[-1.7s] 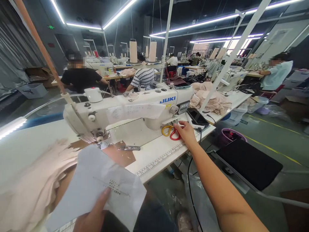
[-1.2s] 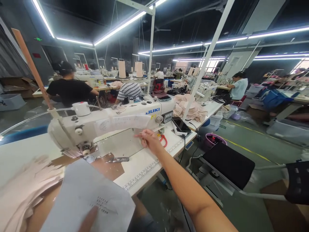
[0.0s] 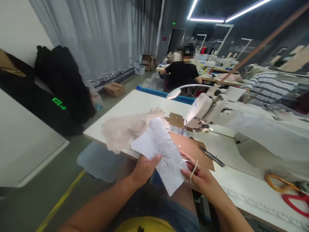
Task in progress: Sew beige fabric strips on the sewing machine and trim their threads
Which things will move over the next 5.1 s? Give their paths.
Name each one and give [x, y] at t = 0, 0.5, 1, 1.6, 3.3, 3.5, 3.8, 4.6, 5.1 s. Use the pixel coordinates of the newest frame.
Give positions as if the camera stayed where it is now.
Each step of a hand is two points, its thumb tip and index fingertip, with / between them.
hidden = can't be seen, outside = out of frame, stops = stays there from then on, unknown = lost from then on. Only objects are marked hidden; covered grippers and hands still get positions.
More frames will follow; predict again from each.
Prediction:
white paper pattern piece: [161, 153] [137, 124] [131, 124] [120, 128] [110, 113] [131, 126] [131, 129] [134, 125] [126, 128]
stack of beige fabric pieces: [127, 129] [127, 129] [127, 129] [127, 129] [127, 129] [127, 129] [127, 129] [127, 129] [127, 122]
white elastic band: [194, 170] [163, 120] [152, 116] [140, 110] hidden [160, 138] [151, 122] [148, 120] [134, 126]
left hand: [161, 153]/[159, 143] [119, 130]/[119, 128] [116, 135]/[111, 121] [118, 130]/[117, 117] [110, 96]/[118, 97] [136, 114]/[140, 116] [142, 118]/[149, 114] [127, 140]/[131, 117] [123, 139]/[127, 117]
right hand: [182, 167]/[178, 150] [156, 118]/[157, 118] [148, 116]/[148, 118] [134, 111]/[131, 111] unknown

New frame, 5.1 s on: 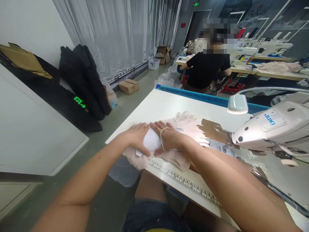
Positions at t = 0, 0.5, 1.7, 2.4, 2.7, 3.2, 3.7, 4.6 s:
white paper pattern piece: [152, 140] [152, 139] [174, 137] [259, 200] outside outside hidden outside
white elastic band: [162, 137] [163, 140] [186, 142] outside outside outside hidden hidden
left hand: [149, 155]/[152, 126] [147, 148]/[150, 133] [178, 138]/[173, 124] [271, 206]/[218, 151] outside/[274, 217] unknown
right hand: [157, 155]/[151, 123] [155, 156]/[150, 123] [169, 151]/[169, 138] outside/[225, 159] outside/[256, 214] outside outside outside/[237, 222]

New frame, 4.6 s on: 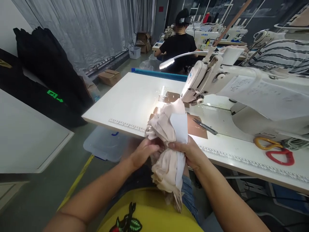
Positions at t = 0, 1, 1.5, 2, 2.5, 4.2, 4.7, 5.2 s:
white paper pattern piece: [180, 139] [151, 158] [150, 160] [160, 159] [163, 148] hidden hidden [174, 167]
stack of beige fabric pieces: [167, 150] [140, 175] [138, 172] [153, 160] [156, 153] hidden hidden hidden
white elastic band: hidden [159, 159] [174, 152] [174, 149] [175, 146] hidden hidden hidden
left hand: [164, 145]/[170, 137] [155, 163]/[163, 151] [150, 164]/[160, 154] [168, 192]/[182, 163] [173, 160]/[173, 139] [169, 166]/[161, 167] unknown
right hand: [167, 146]/[167, 135] [165, 160]/[159, 160] [182, 150]/[196, 158] [161, 128]/[163, 134] [158, 160]/[162, 113] [160, 182]/[162, 173] [156, 173]/[162, 170] [182, 191]/[172, 169]

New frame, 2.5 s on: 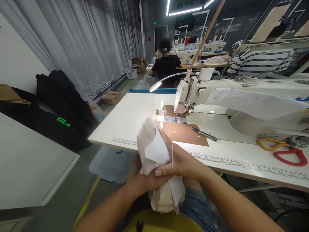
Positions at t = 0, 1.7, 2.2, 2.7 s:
white paper pattern piece: [162, 161] hidden hidden [176, 180]
left hand: [174, 173]/[172, 152] [172, 180]/[165, 182] unknown
right hand: [157, 174]/[158, 128] [168, 199]/[168, 190] [162, 190]/[167, 186] [187, 207]/[174, 183]

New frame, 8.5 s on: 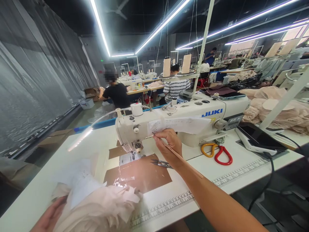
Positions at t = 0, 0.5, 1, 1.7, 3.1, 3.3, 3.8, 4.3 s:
white paper pattern piece: hidden hidden hidden [82, 178] [83, 183] [79, 193] [58, 229] outside
stack of beige fabric pieces: hidden hidden hidden [98, 208] outside outside outside outside
long wooden stick: [179, 156] [178, 155] [188, 150] [124, 73] [106, 78] stops
right hand: [157, 138]/[155, 138] [157, 137]/[156, 138] [162, 137]/[163, 137] [111, 96]/[116, 106] outside/[69, 208] outside outside outside

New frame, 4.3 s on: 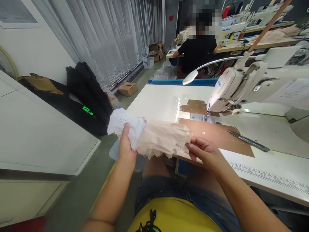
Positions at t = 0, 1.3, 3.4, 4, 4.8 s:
white paper pattern piece: [127, 126] [147, 125] stops
stack of beige fabric pieces: [152, 137] [160, 132] [156, 144] stops
black metal thread snips: [249, 141] [249, 141] hidden [167, 167] [161, 165]
left hand: [129, 123]/[130, 119] [169, 141]/[161, 146] [151, 159]/[153, 168] [147, 164]/[152, 171] [146, 164]/[148, 174]

